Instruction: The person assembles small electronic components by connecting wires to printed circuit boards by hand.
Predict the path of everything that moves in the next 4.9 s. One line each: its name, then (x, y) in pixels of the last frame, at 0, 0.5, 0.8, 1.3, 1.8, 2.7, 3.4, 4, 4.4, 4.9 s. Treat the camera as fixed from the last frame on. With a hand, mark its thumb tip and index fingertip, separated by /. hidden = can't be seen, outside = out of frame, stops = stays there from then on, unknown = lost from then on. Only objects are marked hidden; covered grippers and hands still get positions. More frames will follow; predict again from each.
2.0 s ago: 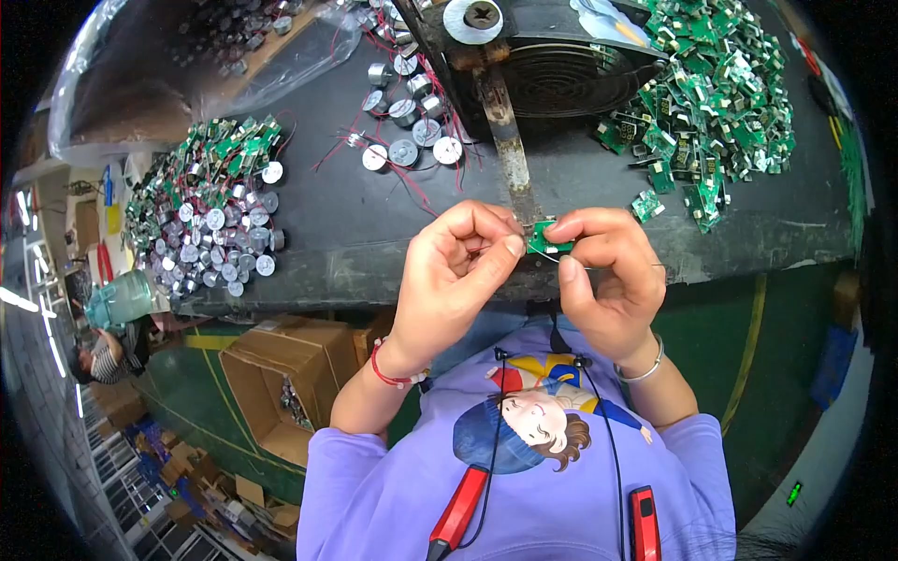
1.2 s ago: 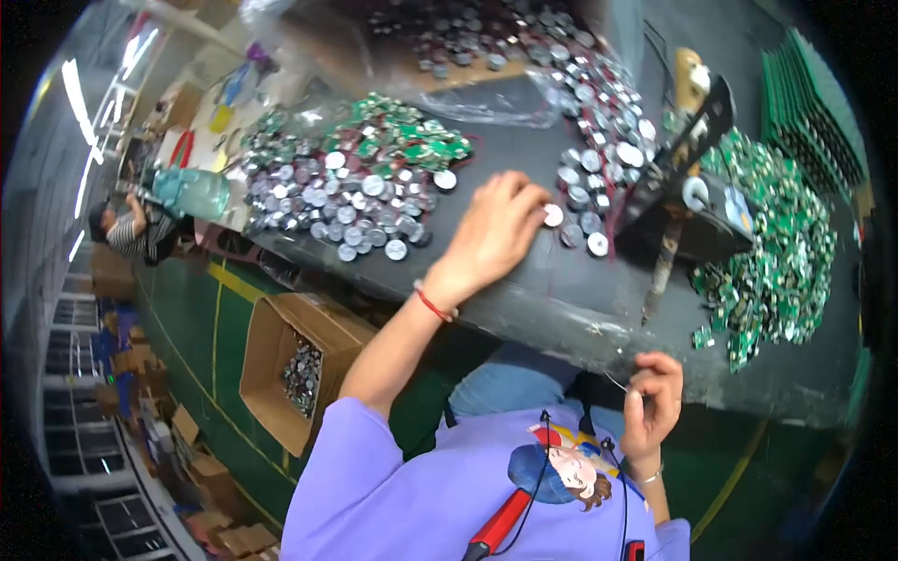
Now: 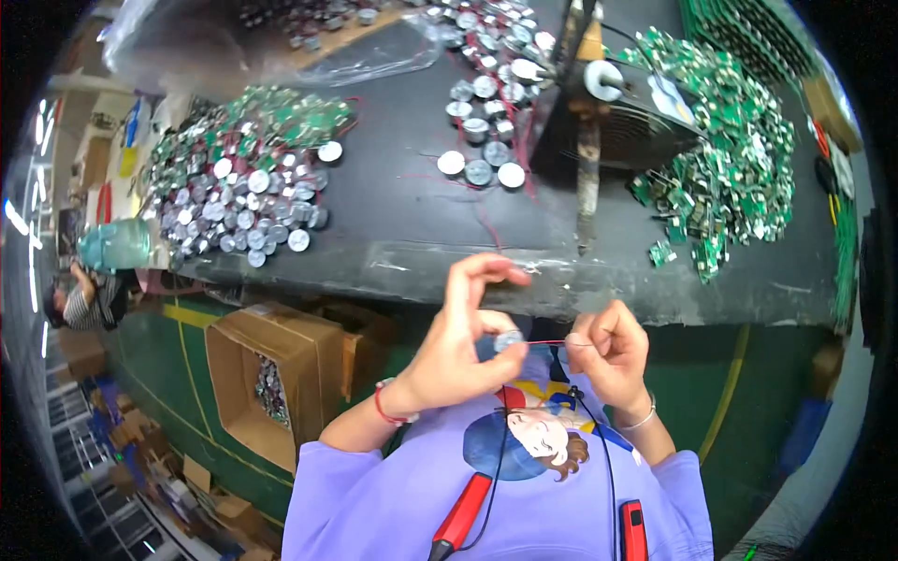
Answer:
thin silver solder wire: (578, 345) (669, 274) (624, 271) (606, 312) (600, 311) (590, 280) (580, 290) (593, 297) (588, 330) (563, 351)
small green circuit board: (661, 254) (657, 257) (622, 257) (597, 294) (583, 273) (587, 265) (580, 267) hidden hidden hidden
round silver buzzer with wires: (508, 342) (468, 284) (443, 248) (473, 248) (483, 249) hidden hidden hidden hidden hidden
round silver buzzer with wires: (450, 163) (450, 163) (450, 163) (450, 163) (450, 163) (450, 163) (450, 163) (450, 163) (490, 290) (508, 353)
left hand: (522, 351)/(507, 261) (460, 251)/(457, 249) (502, 268)/(501, 265) (535, 289)/(532, 287) (546, 281)/(549, 280) (555, 267)/(550, 260) (552, 274)/(547, 267) (313, 145)/(306, 113) (512, 309)/(481, 285) (550, 364)/(555, 347)
right hand: (567, 341)/(599, 348) (653, 275)/(672, 280) (617, 264)/(634, 267) (596, 300)/(623, 320) (589, 293)/(615, 313) (598, 288)/(611, 293) (589, 296)/(604, 303) (610, 315)/(610, 308) (600, 342)/(618, 334) (568, 332)/(594, 344)

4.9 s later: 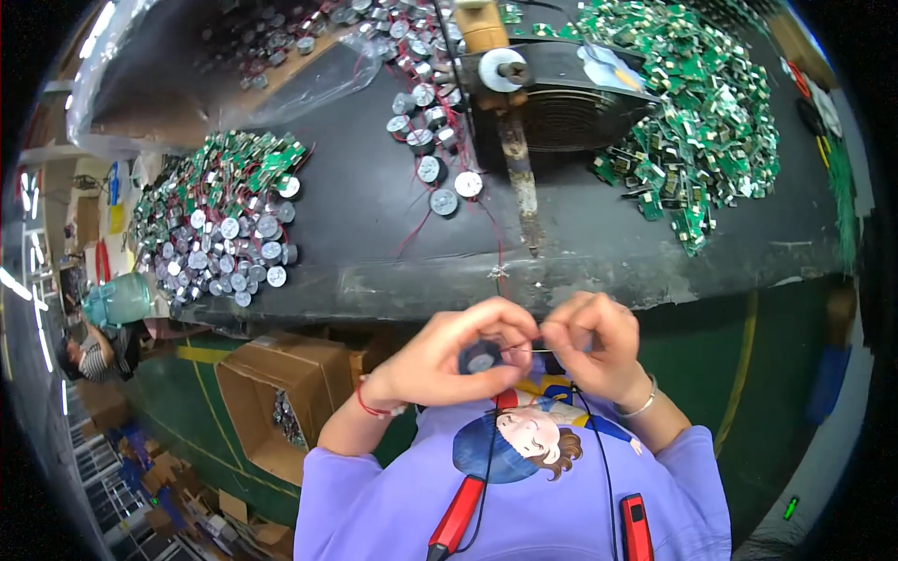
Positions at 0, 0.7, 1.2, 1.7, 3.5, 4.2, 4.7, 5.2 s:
thin silver solder wire: (540, 351) (580, 270) (564, 318) (556, 296) (547, 287) (572, 322) (590, 300) (608, 277)
small green circuit board: hidden (586, 255) (555, 284) (549, 273) (542, 271) hidden hidden hidden
round silver buzzer with wires: (480, 360) (401, 263) (415, 272) (420, 272) hidden hidden hidden hidden
round silver buzzer with wires: (443, 202) (443, 202) (443, 202) (443, 202) (443, 202) (452, 223) (500, 364) (449, 308)
left hand: (525, 366)/(530, 348) (484, 270)/(481, 266) (497, 287)/(501, 274) (508, 290)/(505, 288) (520, 285)/(514, 281) (476, 234)/(453, 212) (510, 375)/(523, 336) (403, 267)/(401, 268)
right hand: (543, 330)/(572, 339) (592, 263)/(609, 266) (557, 300)/(582, 313) (573, 297)/(582, 300) (558, 294)/(573, 296) (580, 336)/(596, 325) (580, 334)/(608, 343) (703, 251)/(713, 266)

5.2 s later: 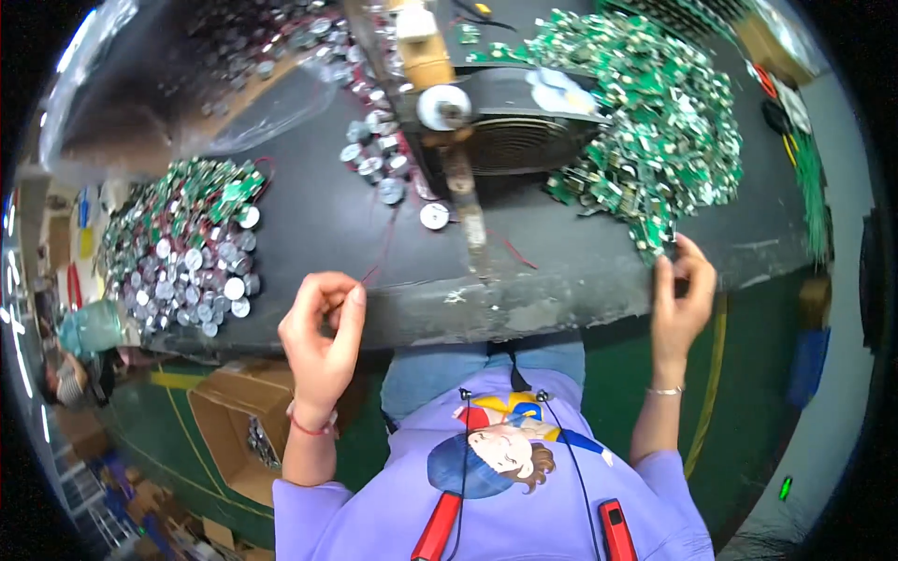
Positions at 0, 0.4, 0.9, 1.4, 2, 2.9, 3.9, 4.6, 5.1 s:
thin silver solder wire: (569, 295) (582, 276) (571, 266) (535, 332) (511, 297) (515, 318) (511, 352) (545, 308) (529, 318)
small green circuit board: hidden hidden hidden (510, 303) (502, 282) (501, 289) hidden hidden hidden
small green circuit board: hidden hidden hidden (584, 256) (584, 256) (584, 256) (584, 256) (558, 285) (528, 285)
round silver buzzer with wires: (411, 335) (365, 288) (376, 297) (386, 296) hidden hidden hidden hidden hidden
round silver buzzer with wires: (434, 216) (434, 216) (434, 216) (434, 216) (434, 216) (434, 216) (466, 357) (414, 325) (377, 300)
left hand: (364, 295)/(363, 296) (439, 298)/(437, 294) (457, 314)/(456, 308) (474, 315)/(472, 310) (478, 292)/(470, 284) (476, 300)/(468, 291) (477, 372)/(462, 349) (445, 304)/(442, 301) (462, 312)/(461, 305)
right hand: (667, 261)/(677, 274) (572, 271)/(596, 284) (583, 270)/(595, 275) (521, 328)/(550, 332) (520, 303)/(532, 305) (529, 316)/(539, 317) (498, 361)/(524, 351) (556, 297)/(573, 299) (527, 296)/(549, 308)

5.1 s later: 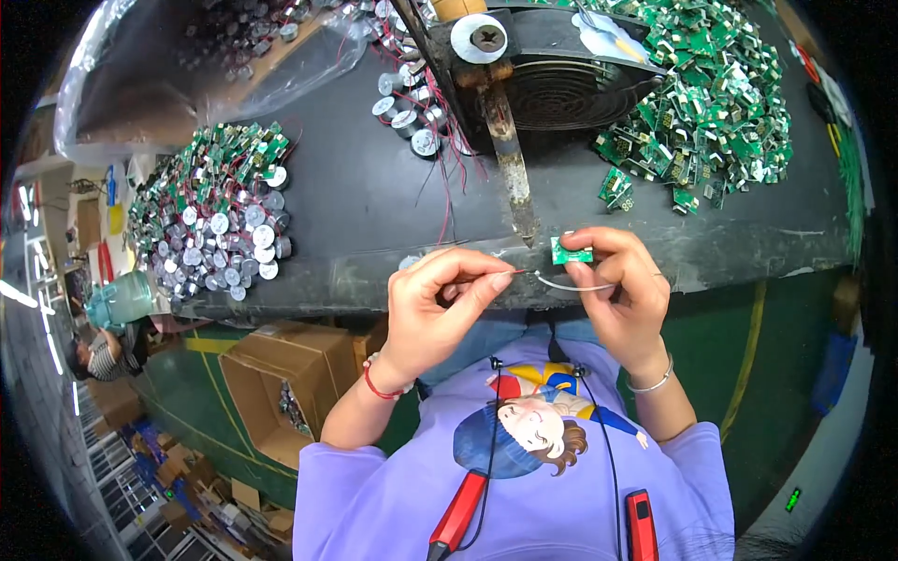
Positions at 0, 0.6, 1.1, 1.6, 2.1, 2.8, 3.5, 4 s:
thin silver solder wire: (570, 288) (560, 284) (554, 268) (548, 263) (555, 287) (541, 313) (557, 337) (568, 355)
small green circuit board: (571, 251) (554, 259) (546, 249) (544, 245) (541, 248) hidden hidden hidden
round silver buzzer with wires: (425, 142) (425, 142) (425, 142) (425, 142) (425, 142) (424, 143) (456, 344) (452, 366)
left hand: (498, 277)/(498, 269) (509, 273)/(507, 267) (517, 261)/(509, 254) (515, 257)/(509, 247) (514, 261)/(506, 253) (443, 172)/(423, 136) (482, 358)/(473, 328) (480, 377)/(491, 350)
right hand: (569, 262)/(591, 277) (580, 288)/(589, 291) (570, 274)/(582, 277) (554, 272)/(569, 278) (573, 286)/(579, 289) (583, 322)/(584, 318) (568, 309)/(599, 325) (550, 325)/(587, 339)

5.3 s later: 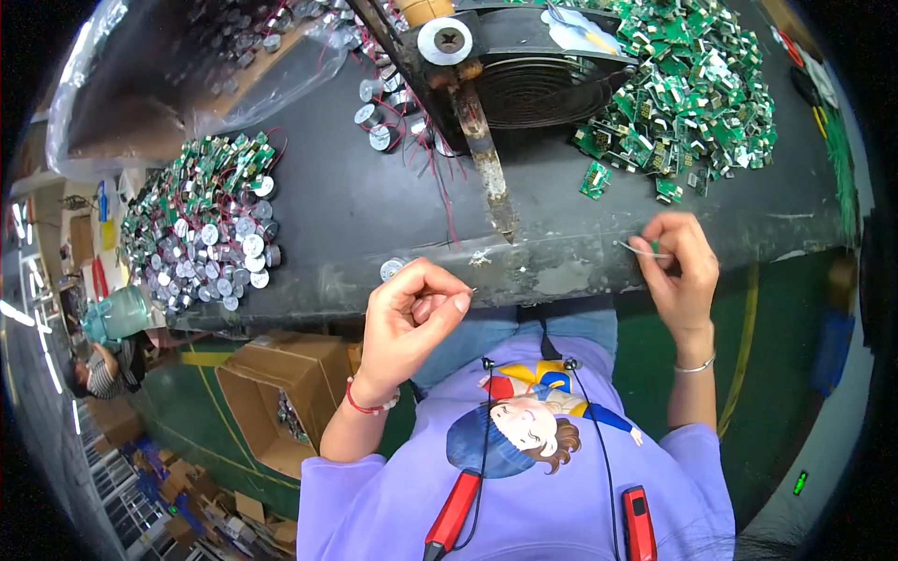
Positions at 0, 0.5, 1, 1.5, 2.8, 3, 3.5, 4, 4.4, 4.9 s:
thin silver solder wire: (641, 252) (552, 309) (561, 299) (537, 281) (526, 273) hidden hidden hidden hidden (555, 263)
small green circuit board: (657, 250) (523, 263) (532, 259) (528, 256) (524, 248) (462, 252) hidden hidden hidden hidden
small green circuit board: (595, 180) (595, 180) (595, 180) (595, 180) (595, 180) (595, 180) (595, 180) (595, 180) (595, 180) (579, 238)
round silver buzzer with wires: (393, 269) (402, 270) (411, 270) hidden hidden hidden hidden hidden hidden hidden
round silver buzzer with wires: hidden hidden hidden hidden hidden hidden hidden (482, 340) (437, 302) (383, 255)
left hand: (464, 296)/(461, 294) (492, 280)/(491, 273) (489, 273)/(493, 269) (500, 273)/(496, 268) (494, 259)/(486, 253) (416, 253)/(409, 252) (410, 178)/(396, 154) (492, 352)/(476, 330) (465, 295)/(462, 296) (460, 275)/(457, 273)
right hand: (632, 243)/(658, 255) (538, 276)/(578, 299) (551, 268)/(586, 289) (555, 281)/(561, 283) (543, 276)/(557, 281) (588, 290)/(588, 286) (569, 328)/(582, 312) (511, 334)/(540, 332) (570, 257)/(593, 269) (579, 264)/(598, 271)

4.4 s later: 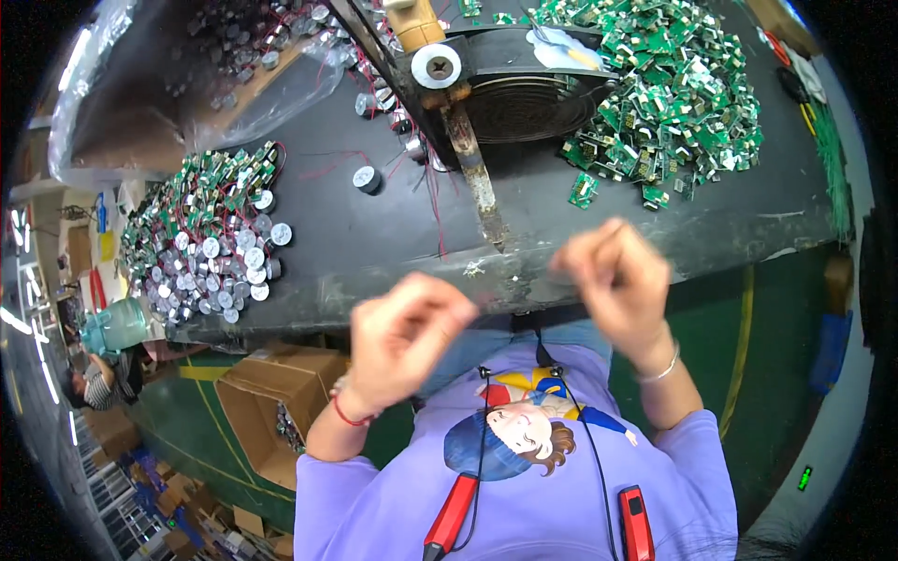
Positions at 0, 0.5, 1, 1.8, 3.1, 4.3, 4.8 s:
thin silver solder wire: hidden (547, 270) (542, 315) (524, 265) hidden (597, 258) (577, 235)
small green circuit board: (582, 191) (569, 245) (521, 276) (513, 250) hidden hidden hidden
small green circuit board: hidden hidden hidden hidden hidden (579, 230) (564, 212)
round silver buzzer with wires: (433, 311) (380, 267) hidden hidden hidden hidden hidden
round silver buzzer with wires: (366, 178) (366, 178) (366, 178) (366, 178) (366, 178) (375, 272) (384, 268)
left hand: (460, 304)/(457, 305) (455, 284)/(452, 283) (492, 286)/(487, 281) (492, 264)/(483, 258) (266, 204)/(249, 185) (446, 282)/(442, 276) (463, 282)/(462, 282)
right hand: (561, 264)/(584, 275) (570, 270)/(589, 277) (517, 301)/(563, 307) (534, 275)/(549, 276) (604, 315)/(607, 315) (590, 238)/(610, 244) (572, 222)/(589, 227)

